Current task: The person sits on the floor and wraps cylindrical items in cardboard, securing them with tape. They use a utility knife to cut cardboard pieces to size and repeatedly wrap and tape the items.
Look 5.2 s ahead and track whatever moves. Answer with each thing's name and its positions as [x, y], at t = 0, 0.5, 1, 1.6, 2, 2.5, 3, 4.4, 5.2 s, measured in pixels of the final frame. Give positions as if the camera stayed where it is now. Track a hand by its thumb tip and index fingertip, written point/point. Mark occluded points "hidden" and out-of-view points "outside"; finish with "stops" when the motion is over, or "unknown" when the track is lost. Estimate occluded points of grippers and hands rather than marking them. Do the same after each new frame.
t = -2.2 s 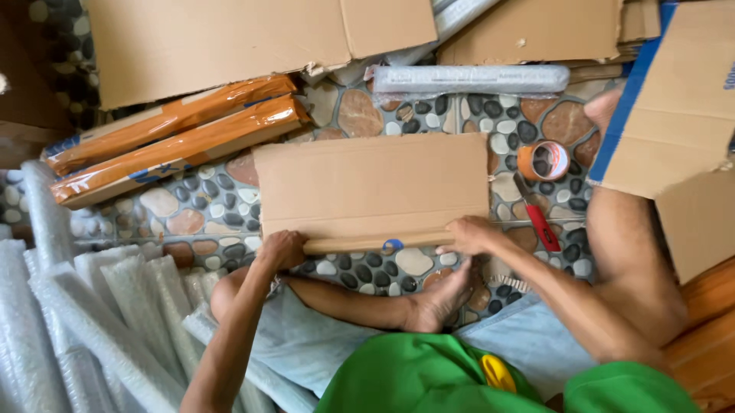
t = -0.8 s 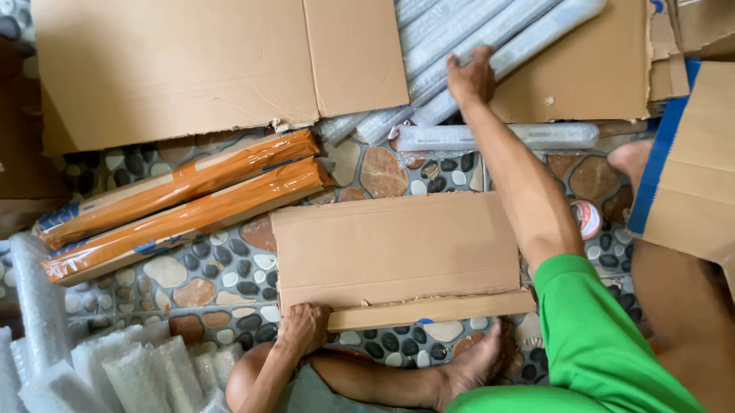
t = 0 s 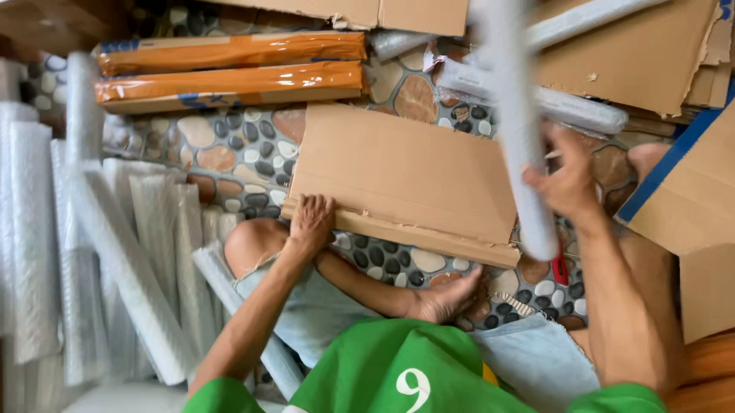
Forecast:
small cardboard sheet with blue print: [404, 184] [410, 179] [415, 185] [415, 173] [408, 206] [409, 199] [414, 194] [414, 188] [408, 185]
bubble-wrapped roll: [514, 120] [403, 229] [411, 224] hidden hidden hidden hidden hidden hidden
orange tape roll: [583, 196] [583, 196] [583, 196] [583, 196] [583, 196] [583, 196] [583, 196] [583, 196] [519, 226]
left hand: [333, 226]/[334, 206] [405, 243]/[397, 237] [409, 226]/[398, 220] [404, 220]/[401, 201] [397, 252]/[396, 221] [404, 246]/[403, 210] [424, 232]/[413, 199] [414, 213]/[415, 175] [421, 208]/[411, 166]
right hand: [524, 167]/[541, 123] [425, 241]/[416, 221] [419, 230]/[420, 219] [446, 237]/[463, 210] [443, 261]/[460, 232] [427, 243]/[439, 219] [434, 209]/[449, 191] [433, 217]/[449, 190] [523, 220]/[532, 222]

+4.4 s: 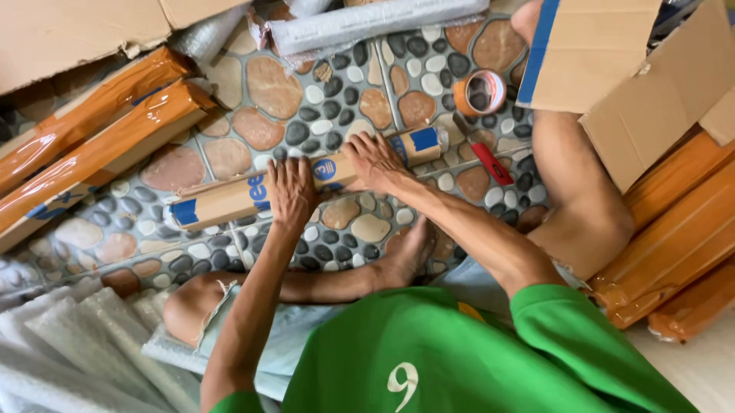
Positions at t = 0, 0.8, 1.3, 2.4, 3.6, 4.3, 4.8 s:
small cardboard sheet with blue print: [312, 176] [305, 176] [311, 173] [311, 172] [372, 189] [271, 220] [285, 206]
orange tape roll: [479, 94] [422, 164] [343, 206] [341, 194] [396, 200] [315, 252] [439, 195]
left hand: [329, 198]/[304, 163] [332, 189]/[294, 158] [320, 181]/[300, 161] [344, 196]/[301, 170] [333, 192]/[376, 221] [305, 224]/[292, 200] [299, 203]/[290, 197]
right hand: [347, 193]/[347, 159] [422, 157]/[433, 153] [344, 201]/[347, 202] [294, 164]/[299, 156] [380, 198]/[389, 198] [321, 264]/[327, 252] [404, 205]/[432, 204]

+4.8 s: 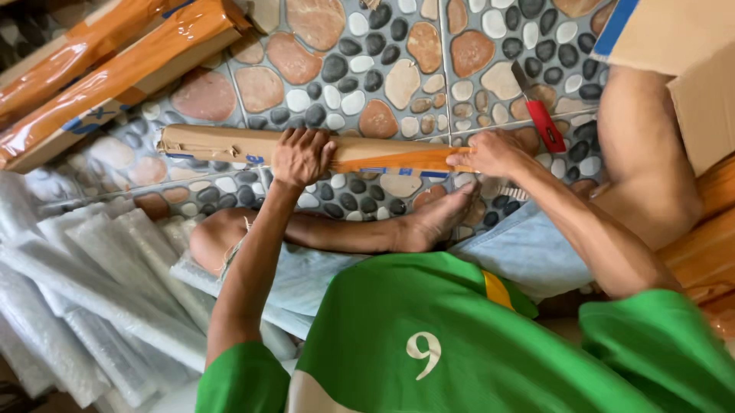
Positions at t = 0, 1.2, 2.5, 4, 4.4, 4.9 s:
small cardboard sheet with blue print: [316, 151] hidden [258, 161] [312, 116] [262, 162] [275, 188]
orange tape roll: [482, 158] outside [422, 193] [162, 111] [423, 186] [420, 199]
right hand: [442, 165]/[471, 168] outside [417, 165]/[414, 153] [221, 98]/[244, 85] [405, 191]/[438, 181] [404, 201]/[419, 189]

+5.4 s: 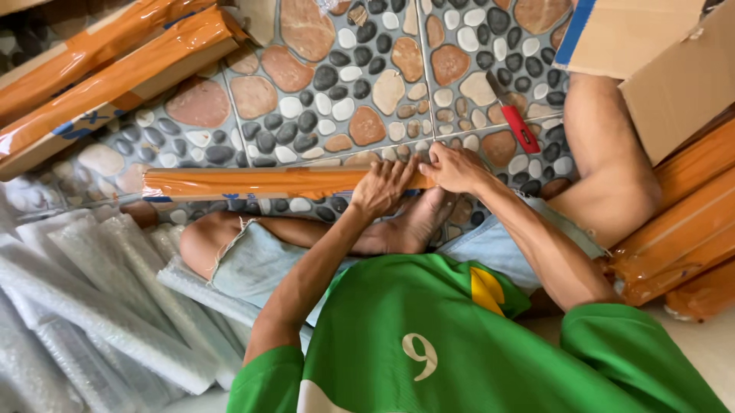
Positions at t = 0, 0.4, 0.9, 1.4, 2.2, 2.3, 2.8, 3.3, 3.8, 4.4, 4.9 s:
small cardboard sheet with blue print: [285, 182] [277, 182] [259, 172] [193, 166] [12, 34] [13, 37] outside stops
orange tape roll: [434, 172] [444, 165] [444, 165] [444, 165] [500, 117] [501, 124] [513, 64] stops
red utility knife: [514, 118] [507, 107] [441, 183] [466, 79] [503, 79] [503, 79] [501, 79] [510, 29] [594, 12] [411, 120] [398, 13]
large cardboard sheet: hidden hidden hidden hidden outside outside outside outside [209, 81] [192, 119] [199, 104]
left hand: [407, 191]/[415, 152] [392, 200]/[409, 174] [379, 182]/[393, 169] [345, 179]/[346, 147] [224, 33]/outside [212, 36]/outside outside outside [284, 188]/[294, 163] [335, 28]/outside outside
right hand: [419, 163]/[434, 160] [494, 124]/[503, 101] [440, 195]/[433, 186] [461, 104]/[463, 79] [482, 136]/[494, 139] [483, 145]/[492, 145] [500, 97]/[521, 81] [513, 38]/[522, 32] [555, 24]/[559, 21] [396, 114]/[404, 145] [393, 15]/[394, 12]

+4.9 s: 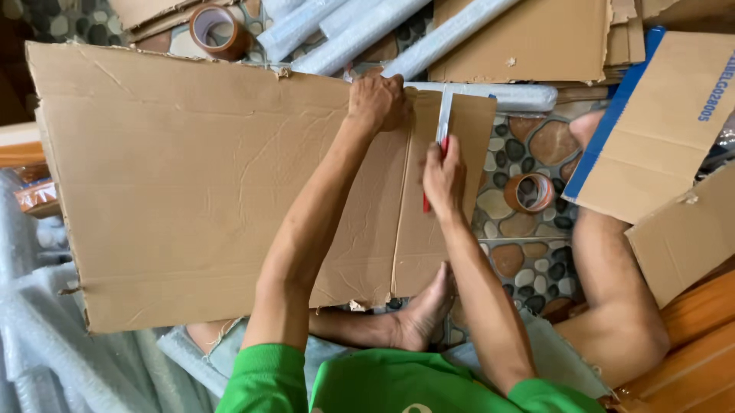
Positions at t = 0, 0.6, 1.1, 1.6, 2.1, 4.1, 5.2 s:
red utility knife: [439, 147] [437, 143] [439, 172] [426, 215] [413, 224] [691, 301] [540, 257]
large cardboard sheet: [253, 193] [248, 197] [256, 195] [256, 206] [263, 203] [333, 193] [388, 300]
cardboard flap offcut: hidden hidden hidden hidden hidden [702, 237] [677, 254]
left hand: [410, 99]/[395, 91] [432, 95]/[415, 100] [430, 97]/[416, 100] [426, 97]/[412, 96] [416, 99]/[401, 104] [490, 86]/[491, 34] [326, 406]/[342, 375]
right hand: [435, 149]/[435, 146] [434, 121]/[438, 119] [431, 150]/[430, 164] [421, 183]/[422, 189] [414, 209]/[409, 221] outside [507, 380]/[462, 339]

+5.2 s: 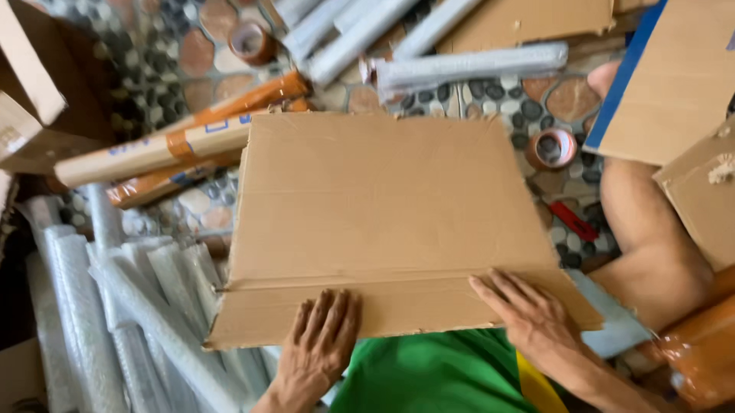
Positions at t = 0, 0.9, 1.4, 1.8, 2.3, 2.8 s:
large cardboard sheet: [388, 227] [391, 191] [389, 197] [392, 195] [381, 167] [378, 173]
left hand: [344, 330]/[356, 301] [369, 245]/[367, 212] [371, 269]/[375, 239] [331, 258]/[333, 234] [322, 244]/[321, 241] [326, 250]/[330, 236]
right hand: [523, 319]/[474, 280] [441, 245]/[462, 234] [462, 261]/[458, 226] [471, 245]/[475, 239] [435, 233]/[445, 227] [437, 242]/[440, 234]

